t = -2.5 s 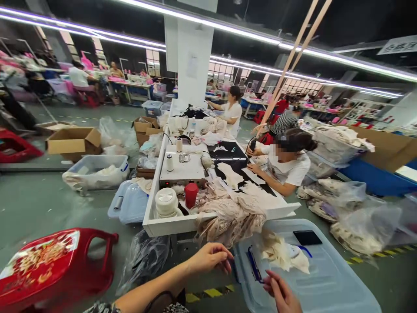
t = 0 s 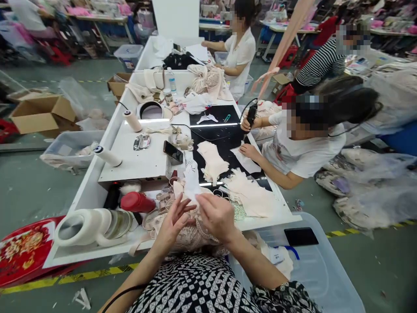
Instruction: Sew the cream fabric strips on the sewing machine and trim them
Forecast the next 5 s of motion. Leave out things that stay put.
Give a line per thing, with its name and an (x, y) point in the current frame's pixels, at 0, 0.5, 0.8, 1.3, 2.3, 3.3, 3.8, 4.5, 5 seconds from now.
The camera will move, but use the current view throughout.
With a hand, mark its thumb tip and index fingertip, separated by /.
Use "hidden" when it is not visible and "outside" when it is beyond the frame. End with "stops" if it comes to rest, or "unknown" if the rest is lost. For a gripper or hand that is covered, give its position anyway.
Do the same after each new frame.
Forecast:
white paper pattern marked 15: (192, 181) (196, 206) (199, 211) (202, 219) (209, 224) (198, 223) (194, 218) (205, 219) (212, 218)
left hand: (186, 211)/(183, 192) (185, 208)/(188, 202) (186, 211)/(191, 206) (191, 215)/(192, 212) (190, 214)/(181, 216) (179, 218)/(181, 213) (175, 207)/(177, 202) (183, 207)/(182, 203) (194, 207)/(191, 202)
right hand: (201, 204)/(193, 195) (207, 212)/(205, 205) (214, 204)/(214, 203) (225, 206)/(221, 208) (237, 215)/(231, 217) (224, 215)/(223, 219) (217, 217)/(214, 219) (230, 217)/(225, 216) (235, 215)/(232, 217)

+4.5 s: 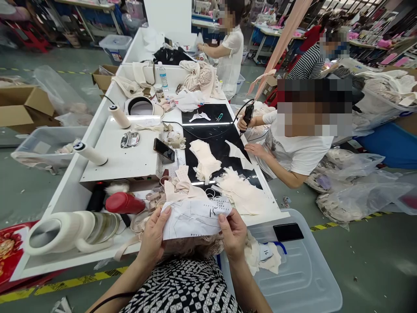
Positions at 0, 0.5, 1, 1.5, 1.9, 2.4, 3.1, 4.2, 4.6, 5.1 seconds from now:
white paper pattern marked 15: (195, 218) (200, 217) (205, 214) (204, 212) (204, 211) (204, 211) (203, 211) (175, 166) stops
cream fabric piece: hidden hidden hidden hidden hidden hidden hidden (227, 180) (226, 181) (245, 171)
left hand: (173, 207)/(172, 203) (185, 206)/(182, 202) (193, 201)/(190, 200) (189, 196)/(188, 195) (188, 196)/(188, 194) (186, 196)/(185, 193) (186, 195)/(185, 192) (169, 175)/(161, 171) (188, 167)/(188, 159) (216, 177)/(218, 172)
right hand: (221, 215)/(217, 215) (227, 214)/(223, 215) (228, 213)/(224, 213) (226, 213)/(222, 208) (225, 212)/(220, 208) (225, 213)/(220, 210) (225, 212)/(220, 212) (229, 183)/(232, 178) (230, 183)/(230, 183) (251, 164)/(247, 168)

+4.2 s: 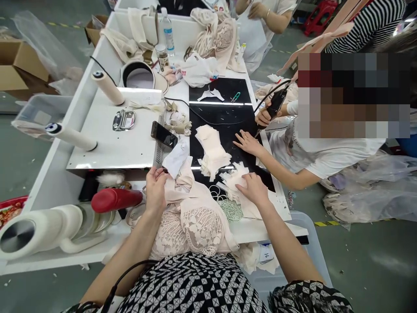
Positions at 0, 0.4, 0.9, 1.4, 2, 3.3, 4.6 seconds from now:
cream fabric piece: (236, 180) (234, 181) (263, 177) (228, 189) (225, 186) (223, 190) (221, 188)
left hand: (167, 174)/(157, 166) (189, 175)/(189, 163) (227, 190)/(229, 182) (218, 181)/(220, 182) (210, 172)/(223, 178) (220, 181)/(221, 177) (222, 176)/(216, 177)
right hand: (237, 185)/(241, 178) (239, 185)/(239, 184) (273, 172)/(264, 173) (238, 194)/(238, 183) (238, 189)/(237, 185) (231, 196)/(230, 195) (231, 186)/(225, 181)

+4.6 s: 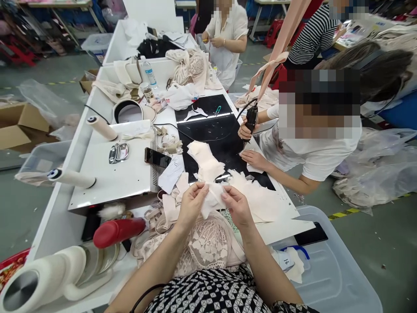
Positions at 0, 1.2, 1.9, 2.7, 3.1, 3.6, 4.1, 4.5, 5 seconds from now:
cream fabric piece: (214, 197) (214, 206) (212, 206) (226, 187) (212, 192) stops
left hand: (210, 186)/(208, 188) (215, 190)/(211, 189) (213, 190)/(213, 185) (219, 194)/(225, 204) (211, 187)/(214, 190) (211, 187)/(215, 190) (214, 190)/(215, 191) (211, 188)/(213, 191) (217, 192)/(217, 194)
right hand: (221, 193)/(217, 190) (221, 197)/(212, 196) (214, 198)/(208, 199) (226, 190)/(218, 197) (213, 196)/(206, 194) (218, 189)/(215, 199) (216, 192)/(215, 205) (218, 190)/(216, 202) (222, 188)/(221, 195)

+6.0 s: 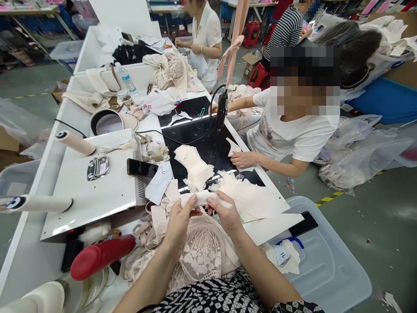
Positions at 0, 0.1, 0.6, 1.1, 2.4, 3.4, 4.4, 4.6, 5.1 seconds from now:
cream fabric piece: (202, 199) (200, 199) (196, 201) (203, 204) (199, 202) (200, 201) (210, 201) (215, 198) (218, 197)
left hand: (199, 194)/(199, 200) (196, 193)/(196, 196) (195, 194)/(196, 195) (203, 199)/(202, 198) (195, 195)/(195, 194) (188, 195)/(189, 197) (197, 204)/(200, 193) (206, 210)/(206, 198) (202, 207)/(200, 213)
right hand: (207, 198)/(210, 203) (206, 199)/(209, 205) (207, 201)/(204, 205) (210, 198)/(209, 199) (210, 197)/(208, 198) (207, 197)/(209, 194) (225, 207)/(218, 192) (226, 206)/(222, 188) (231, 194)/(232, 199)

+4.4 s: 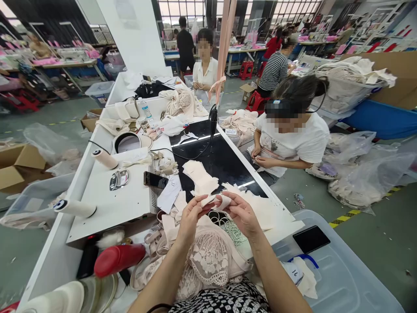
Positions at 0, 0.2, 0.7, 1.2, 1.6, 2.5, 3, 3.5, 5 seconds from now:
left hand: (206, 203)/(208, 197) (213, 207)/(213, 200) (211, 204)/(209, 211) (209, 202)/(208, 206) (204, 201)/(206, 206) (210, 203)/(209, 201) (211, 202)/(210, 202) (208, 201)/(210, 201) (208, 205)/(205, 195)
right hand: (229, 206)/(223, 194) (230, 203)/(226, 190) (234, 195)/(235, 200) (236, 193)/(233, 201) (224, 201)/(226, 200) (232, 194)/(231, 197) (234, 197)/(229, 201) (228, 201)/(226, 200) (231, 212)/(231, 214)

